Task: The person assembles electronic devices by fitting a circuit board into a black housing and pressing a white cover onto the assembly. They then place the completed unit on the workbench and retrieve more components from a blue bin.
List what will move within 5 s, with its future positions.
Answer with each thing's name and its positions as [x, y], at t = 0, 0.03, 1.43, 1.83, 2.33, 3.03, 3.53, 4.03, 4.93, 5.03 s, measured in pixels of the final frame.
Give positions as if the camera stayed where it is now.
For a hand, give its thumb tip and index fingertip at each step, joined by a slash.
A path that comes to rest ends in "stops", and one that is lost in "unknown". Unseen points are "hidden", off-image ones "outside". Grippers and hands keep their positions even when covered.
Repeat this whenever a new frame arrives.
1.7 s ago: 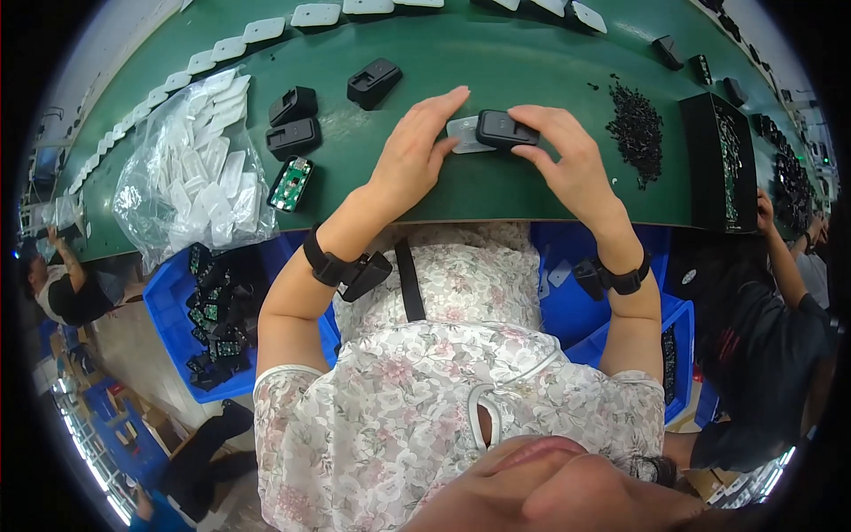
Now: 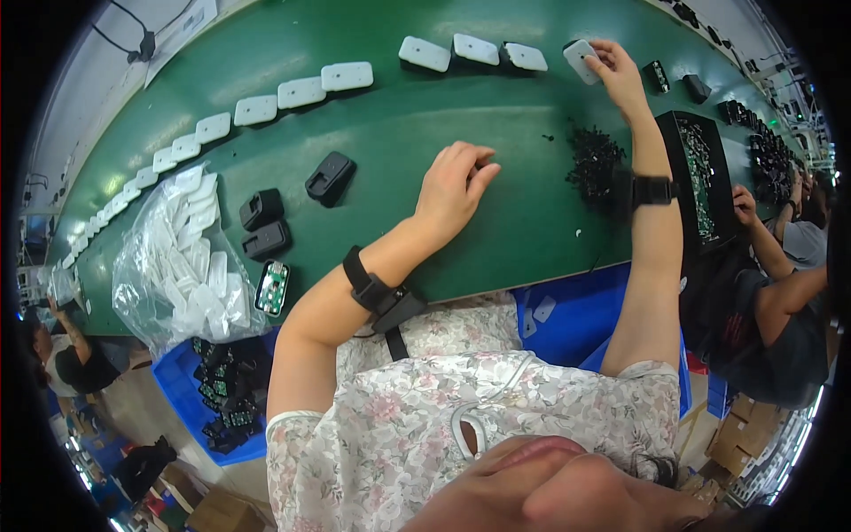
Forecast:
black charger housing: [580, 61] [579, 58] [536, 56] stops
white plastic cover: [582, 61] [582, 58] [542, 48] stops
black charger housing: [517, 61] [517, 61] [475, 111] [474, 100] [450, 93] [540, 186] [501, 225] [523, 204] [509, 156] [516, 157]
white plastic cover: [525, 56] [525, 56] [512, 87] [520, 117] [497, 155] [511, 176] [514, 190] [468, 216] [431, 238] [431, 238]
green circuit board: hidden hidden hidden hidden [456, 93] [542, 200] hidden hidden [471, 180] [481, 185]
left hand: [489, 167]/[483, 155] [490, 168]/[485, 156] [466, 131]/[454, 109] [504, 126]/[477, 77] [461, 112]/[440, 83] [497, 169]/[507, 133] [489, 196]/[528, 186] [432, 215]/[456, 183] [423, 202]/[417, 158] [442, 204]/[432, 164]
right hand: [579, 56]/[577, 43] [581, 53]/[579, 42] [506, 106]/[494, 61] [513, 131]/[512, 93] [508, 160]/[505, 145] [542, 200]/[548, 173] [520, 264]/[500, 248] [532, 233]/[535, 207] [509, 189]/[501, 154] [518, 189]/[506, 156]

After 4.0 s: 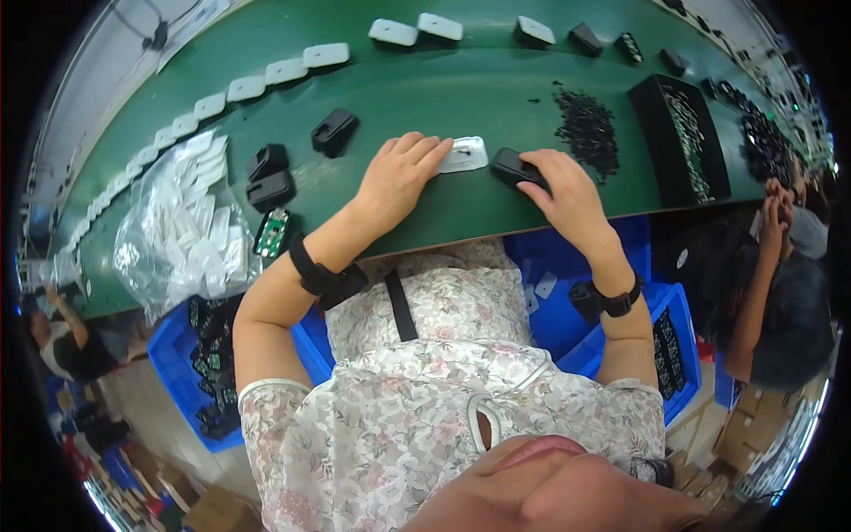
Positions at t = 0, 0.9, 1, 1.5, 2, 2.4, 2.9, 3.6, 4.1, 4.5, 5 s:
black charger housing: [519, 169] [504, 123] [510, 124] [485, 141] [468, 160] [448, 162] [447, 167] [444, 172] [457, 170] [461, 177] [451, 175]
white plastic cover: [461, 154] [432, 155] stops
green circuit board: hidden [465, 131] [474, 135] [458, 151] [460, 168] [433, 166] [432, 177] [425, 179] [434, 177] [441, 183] [428, 180]
left hand: [429, 171]/[452, 139] [420, 153]/[414, 110] [437, 151]/[429, 116] [448, 152]/[433, 131] [449, 162]/[453, 136] [426, 166]/[426, 143] [418, 174]/[419, 142] [423, 182]/[417, 149] [435, 187]/[421, 154] [440, 193]/[427, 158] [430, 185]/[426, 154]
right hand: [526, 184]/[528, 158] [501, 136]/[492, 107] [509, 134]/[497, 109] [489, 148]/[469, 133] [466, 174]/[448, 155] [448, 184]/[454, 159] [452, 177]/[458, 178] [444, 185]/[455, 173] [444, 185]/[444, 150] [454, 191]/[447, 154] [448, 196]/[442, 171]

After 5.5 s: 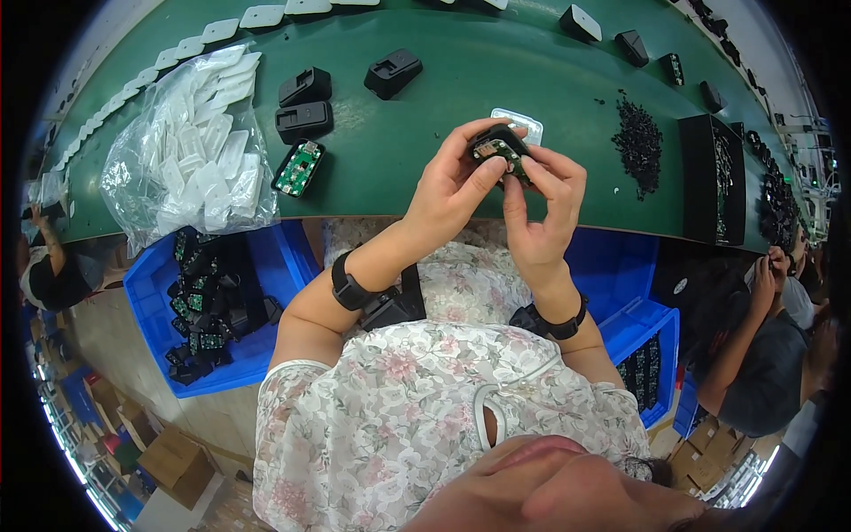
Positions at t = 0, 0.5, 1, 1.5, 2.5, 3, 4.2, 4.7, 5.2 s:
black charger housing: [501, 154] [506, 159] [508, 168] [505, 173] [561, 142] [520, 127] [541, 71] outside [499, 1]
white plastic cover: [517, 126] [517, 126] [517, 126] [517, 126] [517, 126] hidden [550, 79] outside outside
green circuit board: [500, 157] [503, 164] [506, 169] [502, 174] hidden hidden hidden hidden hidden
left hand: [497, 157]/[504, 121] [498, 167]/[501, 128] [500, 166]/[510, 132] [501, 176]/[505, 149] [514, 134]/[519, 100] [462, 136]/[512, 111] [527, 92]/[516, 77] [515, 88]/[502, 67] [514, 99]/[509, 79]
right hand: [508, 178]/[526, 156] [506, 180]/[530, 145] [501, 184]/[527, 156] [515, 193]/[529, 157] [565, 156]/[562, 125] [529, 144]/[527, 111] [552, 85]/[556, 65] outside outside

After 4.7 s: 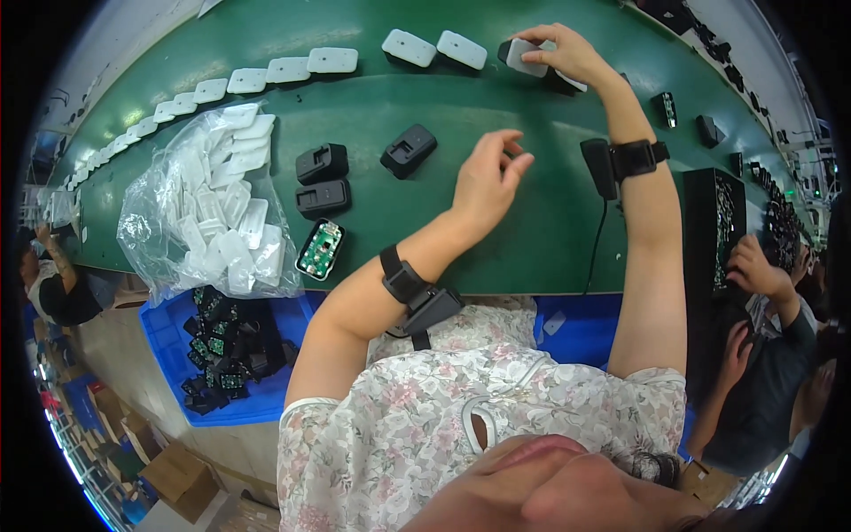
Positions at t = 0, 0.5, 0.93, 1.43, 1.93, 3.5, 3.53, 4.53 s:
black housing with circuit board: [319, 249] [319, 249] [319, 249] [319, 249] [324, 236] [351, 188] stops
left hand: [527, 159]/[515, 135] [525, 170]/[521, 149] [521, 172]/[519, 152] [523, 224]/[534, 199] [345, 237]/[339, 214] [444, 248]/[463, 240] stops
right hand: [529, 52]/[520, 31] [515, 45]/[510, 32] [640, 128]/[640, 115] [604, 162]/[609, 160] [610, 170]/[612, 167] [540, 316]/[549, 321] [540, 318]/[549, 324] [517, 283]/[542, 284]

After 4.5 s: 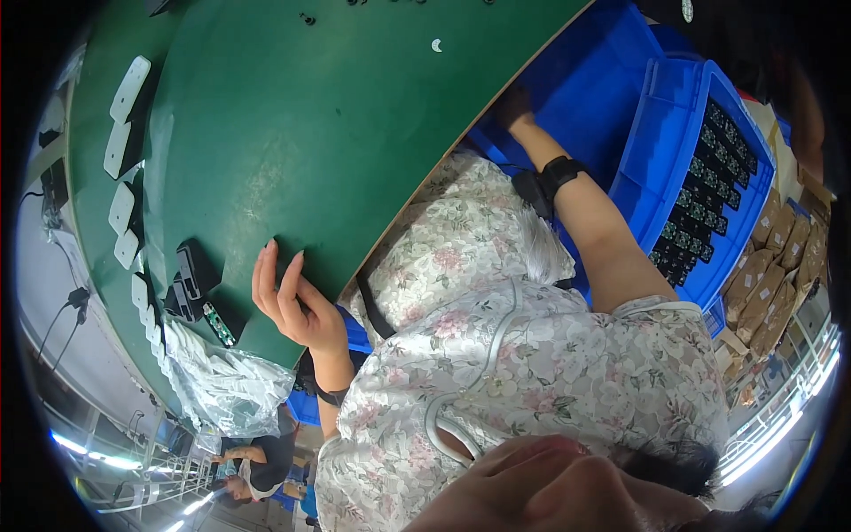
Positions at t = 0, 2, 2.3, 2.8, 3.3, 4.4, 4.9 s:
black charger housing: [99, 84] [99, 84] [99, 84] [99, 84] [99, 84] [181, 145] [194, 140]
white plastic cover: hidden [549, 65] [331, 89] [271, 110] [283, 118] [272, 198] [267, 207]
white plastic cover: hidden [539, 60] [312, 89] [269, 130] [264, 129] [310, 216] [299, 226]
white plastic cover: hidden [626, 32] outside [222, 48] stops
white plastic cover: hidden [560, 86] [355, 94] [261, 94] [261, 108] stops
white plastic cover: hidden [557, 100] [396, 97] [338, 66] [313, 54] stops
left hand: [292, 272]/[297, 253] [299, 249]/[296, 237] [296, 249]/[290, 234] [299, 259]/[286, 242] [304, 201]/[272, 184] [318, 228]/[289, 208] [309, 245]/[280, 223]
right hand: [473, 100]/[498, 74] [562, 59]/[545, 25] [349, 58]/[352, 27] [298, 62]/[282, 21] outside [194, 145]/[177, 101] [193, 112]/[172, 105]

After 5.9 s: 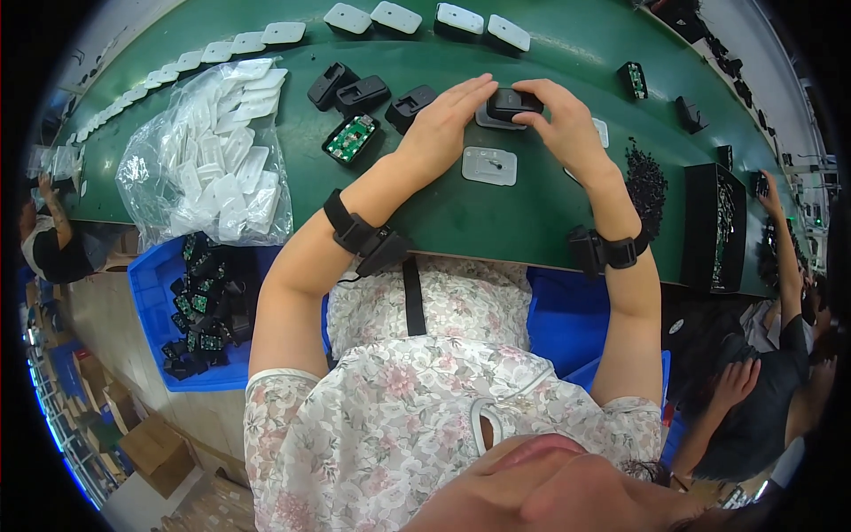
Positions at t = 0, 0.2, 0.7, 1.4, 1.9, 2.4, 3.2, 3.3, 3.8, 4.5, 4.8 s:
black charger housing: [513, 105] [504, 112] [500, 106] [539, 53] [557, 51] [547, 52] stops
black housing with circuit board: [634, 81] [634, 81] [634, 81] [634, 81] [635, 86] [636, 90] [498, 159] [494, 162] [497, 168] [606, 61] [584, 73]
white plastic cover: [495, 120] [502, 111] [520, 89] [547, 59] [567, 50] [555, 46] stops
white plastic cover: [489, 165] [489, 165] [489, 165] [489, 165] [492, 170] [494, 168] [473, 166] [486, 155] [548, 108] [610, 66] [593, 72]
left hand: [467, 116]/[492, 86] [460, 121]/[490, 97] [460, 133]/[488, 101] [514, 114]/[502, 95] [482, 211]/[495, 160] [480, 190]/[492, 148] [441, 169]/[474, 131] [438, 172]/[477, 141] [460, 177]/[480, 145] [473, 141]/[475, 100] [419, 135]/[418, 95]
right hand: [522, 113]/[522, 84] [513, 119]/[510, 92] [508, 128]/[504, 98] [554, 68]/[555, 44] [563, 57]/[554, 47] [621, 77]/[632, 64] [512, 170]/[506, 142] [507, 174]/[500, 146] [508, 165]/[502, 137] [605, 60]/[610, 40] [586, 62]/[581, 52]

